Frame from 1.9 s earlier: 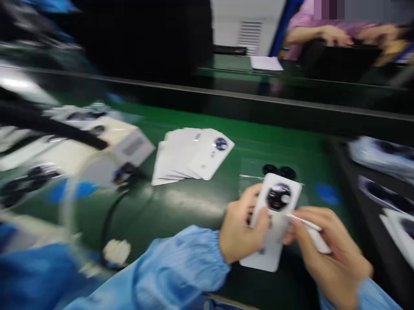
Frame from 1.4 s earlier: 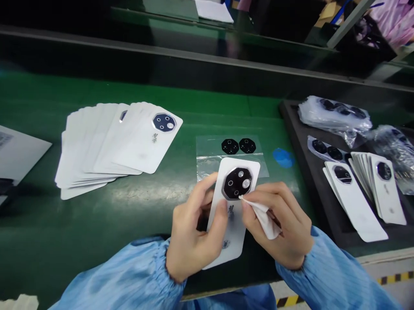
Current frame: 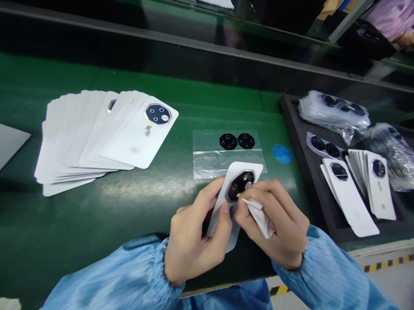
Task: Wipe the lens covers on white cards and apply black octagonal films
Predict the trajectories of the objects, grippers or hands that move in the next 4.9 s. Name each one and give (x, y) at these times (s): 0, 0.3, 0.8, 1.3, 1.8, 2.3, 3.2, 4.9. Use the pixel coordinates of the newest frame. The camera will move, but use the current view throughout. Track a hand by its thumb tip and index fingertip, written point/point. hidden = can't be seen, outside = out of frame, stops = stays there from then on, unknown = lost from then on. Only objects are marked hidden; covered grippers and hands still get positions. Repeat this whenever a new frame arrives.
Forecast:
white phone back card with octagonal lens cover: (232, 210) (232, 209) (233, 208) (228, 215) (230, 216) (231, 215) (232, 225) (232, 224)
folded white wiping cloth: (259, 216) (260, 216) (259, 215) (287, 210) (280, 211) (260, 215) (281, 214) hidden
left hand: (222, 205)/(229, 179) (224, 207)/(230, 179) (224, 202)/(228, 176) (224, 188)/(224, 170) (223, 192)/(224, 172) (223, 203)/(227, 175) (226, 196)/(225, 171) (225, 196)/(222, 171)
right hand: (246, 197)/(241, 201) (247, 197)/(243, 201) (249, 196)/(244, 200) (262, 198)/(267, 200) (261, 196)/(261, 203) (247, 196)/(243, 203) (260, 197)/(262, 200) unknown

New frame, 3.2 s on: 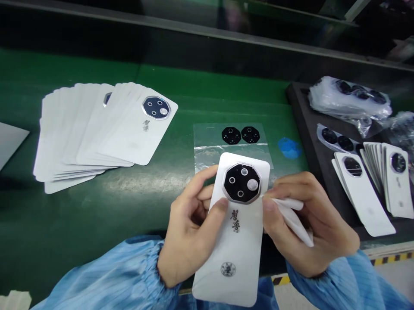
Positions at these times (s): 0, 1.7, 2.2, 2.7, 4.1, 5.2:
white phone back card with octagonal lens cover: (235, 227) (235, 226) (236, 227) (237, 226) (238, 218) (237, 218)
folded white wiping cloth: (291, 217) hidden hidden (281, 223) (264, 222) (265, 222)
left hand: (228, 195)/(228, 168) (228, 195)/(225, 168) (226, 189)/(229, 168) (228, 198)/(236, 172) (229, 212)/(237, 183) (229, 211)/(235, 184)

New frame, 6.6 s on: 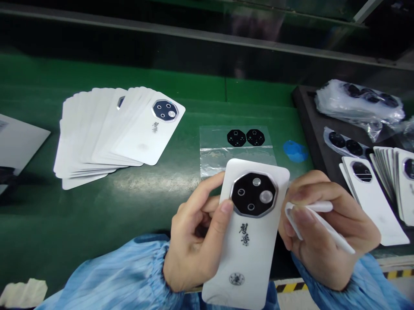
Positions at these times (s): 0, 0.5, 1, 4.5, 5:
white phone back card with octagonal lens cover: (245, 232) (245, 230) (245, 222) (229, 171) (219, 167)
left hand: (228, 203)/(236, 173) (228, 202)/(235, 174) (235, 212)/(244, 182) (223, 145)/(220, 138) (192, 139)/(197, 138)

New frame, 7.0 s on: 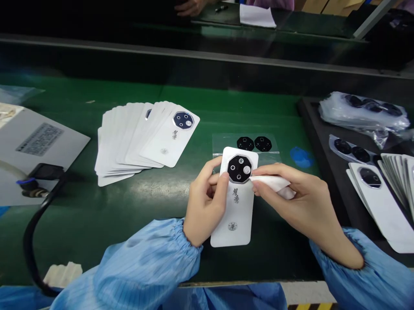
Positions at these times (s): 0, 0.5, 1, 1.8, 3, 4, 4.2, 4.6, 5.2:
white phone back card with octagonal lens cover: (235, 197) (234, 196) (235, 197) (237, 197) (237, 200) (238, 205) stops
folded white wiping cloth: (273, 184) (264, 189) stops
left hand: (230, 172)/(232, 160) (231, 178)/(235, 161) (232, 181)/(237, 163) (232, 184)/(237, 164) (233, 185)/(236, 165) (236, 190)/(241, 169) stops
right hand: (257, 183)/(254, 179) (252, 184)/(246, 185) (251, 183)/(244, 187) (252, 184)/(245, 187) stops

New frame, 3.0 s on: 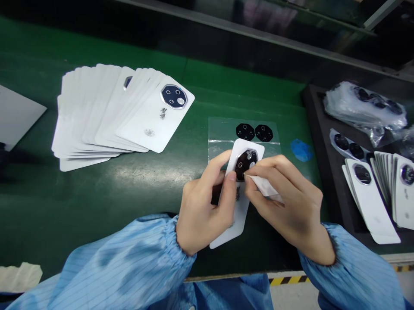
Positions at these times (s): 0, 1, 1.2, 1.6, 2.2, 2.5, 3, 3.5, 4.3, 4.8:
white phone back card with octagonal lens cover: (237, 195) (238, 200) (238, 200) (238, 200) (239, 200) (240, 201) (251, 203) (250, 205) (254, 212) (253, 213)
folded white wiping cloth: (265, 187) (267, 186) (267, 188) (266, 188) (268, 186) (267, 187) (307, 178) (297, 188) (303, 191) (313, 190)
left hand: (234, 176)/(239, 154) (237, 183)/(244, 159) (236, 183)/(244, 160) (236, 183)/(243, 160) (236, 184)/(243, 160) (237, 184)/(245, 160) (240, 177)/(245, 160) (237, 173)/(243, 155) (238, 175)/(245, 154) (239, 178)/(245, 158)
right hand: (256, 176)/(248, 182) (258, 174)/(251, 180) (257, 175)/(248, 180) (257, 175)/(249, 181) (259, 175)/(251, 181) (259, 175)/(250, 181) (300, 165)/(297, 173) (282, 185)/(281, 193) (284, 196)/(285, 196) (284, 185)/(284, 185)

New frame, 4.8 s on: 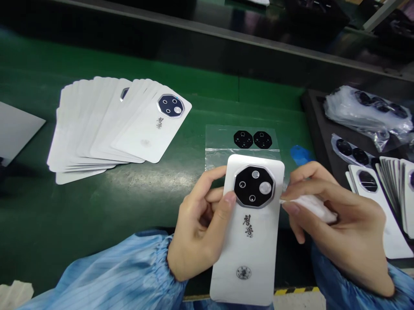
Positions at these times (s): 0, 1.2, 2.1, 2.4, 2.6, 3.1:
white phone back card with octagonal lens cover: (249, 229) (249, 232) (240, 222) stops
folded white wiping cloth: (312, 208) (281, 221) (282, 197) (281, 190) stops
left hand: (234, 193)/(240, 171) (242, 208)/(252, 184) (221, 203)/(219, 172) (246, 154)/(238, 142) (249, 146)/(236, 132) (250, 146)/(242, 128)
right hand: (282, 199)/(281, 200) (267, 202)/(261, 208) (267, 189)/(265, 192) (266, 184)/(263, 186) stops

